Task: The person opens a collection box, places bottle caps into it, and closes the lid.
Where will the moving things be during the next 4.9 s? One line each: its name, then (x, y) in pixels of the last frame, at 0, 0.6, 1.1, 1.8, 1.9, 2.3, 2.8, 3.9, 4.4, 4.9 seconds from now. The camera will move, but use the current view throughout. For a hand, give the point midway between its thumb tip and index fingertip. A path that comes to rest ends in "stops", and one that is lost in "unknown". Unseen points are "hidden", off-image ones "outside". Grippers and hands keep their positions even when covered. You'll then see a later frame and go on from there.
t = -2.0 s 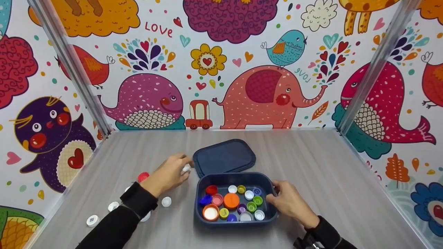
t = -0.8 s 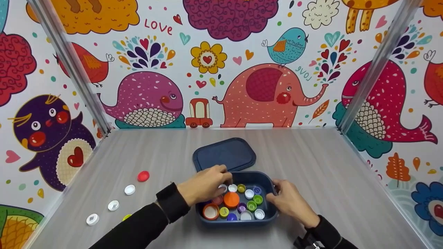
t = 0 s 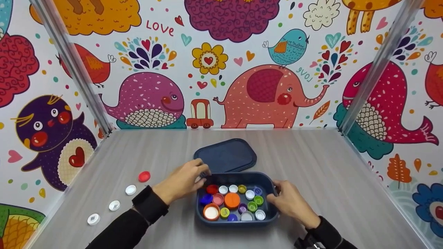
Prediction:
red bottle cap: (144, 177) (144, 177) (144, 176) (144, 176) (144, 176) (145, 175) (160, 173) (223, 200) (238, 216) (237, 214)
left hand: (207, 182) (181, 177) (165, 178) (149, 180) (149, 180) (150, 179) (165, 176) (228, 205) (238, 210) (226, 204)

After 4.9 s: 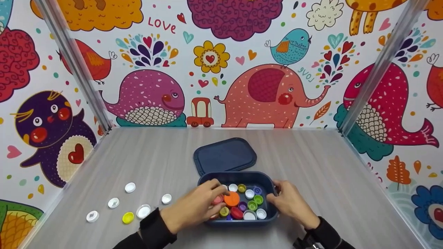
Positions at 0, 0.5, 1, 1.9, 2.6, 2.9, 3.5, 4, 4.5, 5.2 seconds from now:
white bottle cap with printed code: (93, 216) (93, 216) (93, 216) (101, 214) (112, 203) (129, 196) (191, 188) (224, 201) stops
left hand: (226, 203) (194, 194) (142, 195) (104, 220) (116, 209) (135, 198) (196, 192) (228, 206) (226, 203) (198, 193)

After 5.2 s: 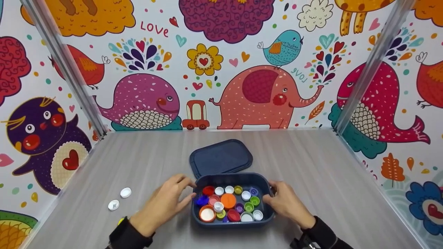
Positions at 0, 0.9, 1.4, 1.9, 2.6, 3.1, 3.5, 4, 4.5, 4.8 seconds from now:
white bottle cap: (125, 192) (125, 192) (125, 192) (125, 192) (130, 195) (150, 187) (197, 189) (226, 199) (236, 211) (237, 211)
left hand: (194, 196) (136, 197) (125, 198) (125, 199) (135, 200) (157, 191) (203, 194) (232, 205) (238, 208) (235, 208)

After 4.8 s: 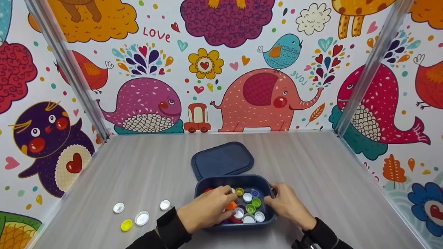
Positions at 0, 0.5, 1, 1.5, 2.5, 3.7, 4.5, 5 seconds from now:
white bottle cap with printed code: (118, 207) (118, 207) (118, 207) (119, 207) (120, 206) (194, 189) (210, 202) (216, 202)
left hand: (237, 209) (226, 208) (196, 194) (141, 198) (124, 211) (200, 194) (218, 204) (204, 194)

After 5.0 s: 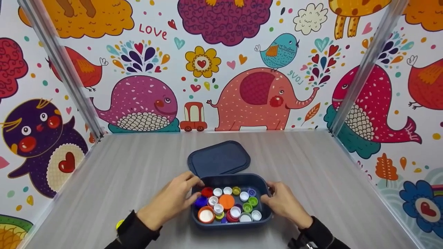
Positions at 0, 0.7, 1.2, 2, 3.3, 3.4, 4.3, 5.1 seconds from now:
small white bottle cap: (161, 204) (161, 204) (161, 204) (171, 196) (219, 209) stops
left hand: (201, 193) (171, 201) (167, 210) (177, 202) (219, 204) (218, 204) (212, 199) (162, 200)

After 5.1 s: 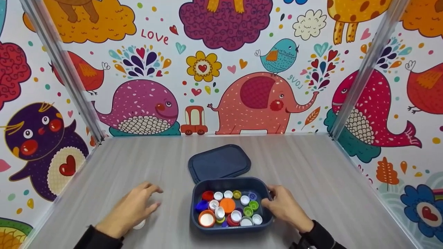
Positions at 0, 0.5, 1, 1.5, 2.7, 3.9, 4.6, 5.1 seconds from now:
wide white bottle cap: (139, 224) (139, 224) (140, 221) (156, 208) (241, 200) (246, 209) stops
left hand: (162, 204) (143, 215) (146, 226) (163, 213) (245, 207) (244, 203) (216, 200) (179, 208)

